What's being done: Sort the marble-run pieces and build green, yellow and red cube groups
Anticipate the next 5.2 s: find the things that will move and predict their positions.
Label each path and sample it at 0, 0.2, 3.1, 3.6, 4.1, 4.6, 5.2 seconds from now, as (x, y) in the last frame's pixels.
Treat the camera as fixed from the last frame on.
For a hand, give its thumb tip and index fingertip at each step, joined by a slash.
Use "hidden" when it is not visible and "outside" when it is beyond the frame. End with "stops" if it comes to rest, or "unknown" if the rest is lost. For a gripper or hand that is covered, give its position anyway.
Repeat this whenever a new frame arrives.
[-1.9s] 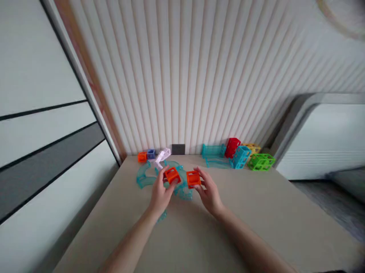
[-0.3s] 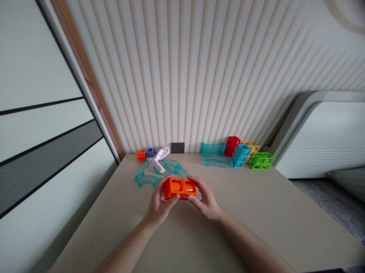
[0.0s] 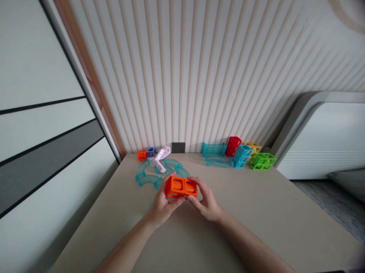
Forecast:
orange cube: (176, 187) (176, 187) (183, 185) (182, 185) (182, 185) (181, 185) (183, 181)
orange cube: (142, 155) (142, 155) (147, 153) (147, 152) (143, 154) (146, 154) (153, 153)
left hand: (183, 196)/(174, 173) (183, 195)/(175, 175) (146, 153)/(149, 150) (142, 151)/(145, 145) (143, 155)/(140, 153) (145, 154)/(143, 153) (155, 154)/(149, 148)

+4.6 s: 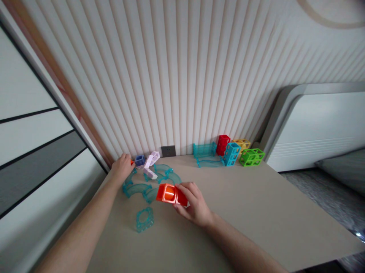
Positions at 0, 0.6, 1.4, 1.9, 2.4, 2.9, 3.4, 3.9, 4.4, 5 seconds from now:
orange cube: (167, 193) (169, 189) (173, 180) (169, 190) (174, 183) (164, 188) (166, 193) (168, 188) (173, 197) (173, 198)
orange cube: (181, 197) (183, 192) (184, 185) (181, 194) (184, 190) (171, 200) (168, 209) (169, 204) (170, 215) (170, 215)
orange cube: (132, 162) (136, 161) (145, 175) (153, 185) (162, 177) (156, 177) (162, 178) (165, 175) (175, 182) (174, 182)
left hand: (133, 162)/(131, 160) (142, 161)/(135, 156) unknown
right hand: (174, 205)/(174, 186) (177, 199)/(177, 181) (179, 189)/(180, 176) (175, 198)/(173, 184) (177, 194)/(179, 179) (177, 199)/(171, 188) (172, 197)/(170, 184) (173, 195)/(172, 181) (177, 189)/(173, 185) (176, 189)/(173, 189)

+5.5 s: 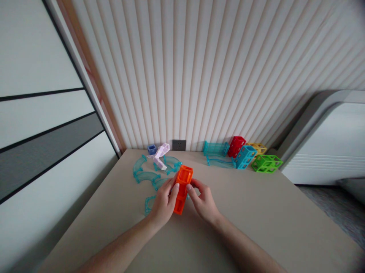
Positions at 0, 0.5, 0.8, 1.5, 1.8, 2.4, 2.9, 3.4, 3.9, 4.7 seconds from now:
orange cube: (182, 190) (183, 190) (186, 187) (182, 175) (184, 176) (185, 176) (185, 176) (185, 178) (187, 177) (256, 172)
orange cube: (179, 206) (180, 205) (183, 203) (182, 190) (184, 191) (184, 191) (184, 191) (185, 191) (192, 185) (250, 179)
orange cube: (185, 174) (186, 174) (187, 173) (183, 161) (186, 161) (186, 162) (185, 161) (185, 163) (180, 169) (263, 165)
left hand: (178, 184)/(184, 178) (178, 184)/(184, 175) (180, 186)/(182, 172) (180, 181)/(178, 172) (181, 183)/(181, 173) (180, 181)/(181, 173) (179, 182)/(180, 174) (181, 185)/(177, 177) (179, 184)/(178, 177) (185, 193)/(187, 190)
right hand: (187, 184)/(183, 183) (188, 184)/(183, 182) (190, 182)/(184, 179) (187, 182)/(182, 179) (189, 182)/(183, 181) (189, 182)/(184, 179) (189, 182)/(185, 178) (182, 193)/(184, 180) (187, 187)/(189, 174) (249, 176)/(259, 175)

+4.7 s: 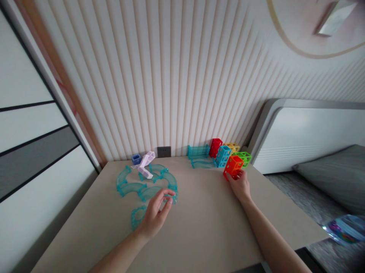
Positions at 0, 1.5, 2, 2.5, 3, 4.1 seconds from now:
clear teal square ring piece: (171, 198) (171, 198) (171, 198) (171, 198) (172, 193) (174, 187)
left hand: (171, 197)/(173, 194) (151, 186)/(155, 185) (159, 194)/(161, 185) (159, 194)/(160, 183) (157, 192)/(158, 182) (147, 206)/(138, 202)
right hand: (227, 172)/(235, 171) (169, 193)/(167, 183) (170, 201)/(167, 185) (170, 200)/(167, 187) (172, 201)/(169, 188) (172, 194)/(171, 182)

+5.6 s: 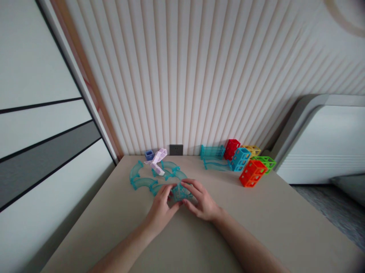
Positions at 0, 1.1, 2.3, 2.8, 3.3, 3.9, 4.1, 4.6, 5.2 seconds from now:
clear teal square ring piece: (177, 195) (180, 195) (180, 193) (178, 191) (180, 188) (180, 192) (181, 192) (192, 177) (207, 177)
clear teal square ring piece: (184, 190) (182, 191) (181, 190) (181, 189) (182, 186) (181, 190) (182, 190) (192, 176) (207, 175)
left hand: (179, 199)/(177, 187) (180, 200)/(177, 180) (178, 197)/(177, 187) (180, 196)/(174, 191) (178, 193)/(179, 187) (174, 191)/(177, 187) (175, 191)/(178, 187) (180, 196)/(182, 198) (184, 204)/(185, 206)
right hand: (185, 202)/(180, 184) (183, 204)/(179, 184) (186, 199)/(184, 180) (182, 200)/(182, 181) (181, 199)/(184, 175) (181, 205)/(184, 177) (182, 204)/(183, 179) (190, 184)/(193, 168) (207, 182)/(208, 171)

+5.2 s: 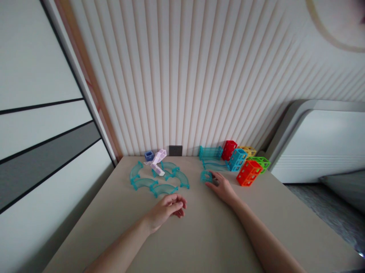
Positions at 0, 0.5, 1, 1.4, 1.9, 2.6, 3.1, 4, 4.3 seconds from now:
clear teal square ring piece: (206, 177) (208, 181) (207, 181) (207, 180) (207, 180) (221, 179) (223, 179) (227, 180) (227, 180)
clear teal square ring piece: (206, 175) (208, 178) (207, 179) (207, 178) (207, 178) (221, 177) (223, 177) (227, 178) (227, 178)
left hand: (185, 203)/(186, 205) (186, 204)/(187, 206) (187, 203)/(187, 206) (186, 204)/(186, 207) (187, 204)/(187, 206) (186, 204)/(187, 206) (186, 204)/(187, 207) (171, 191)/(176, 185) (170, 192)/(173, 183)
right hand: (207, 182)/(208, 172) (209, 186)/(210, 173) (209, 186)/(208, 172) (210, 186)/(208, 172) (203, 184)/(204, 172) (221, 182)/(220, 171) (223, 182)/(222, 170) (187, 194)/(183, 184) (187, 195)/(184, 186)

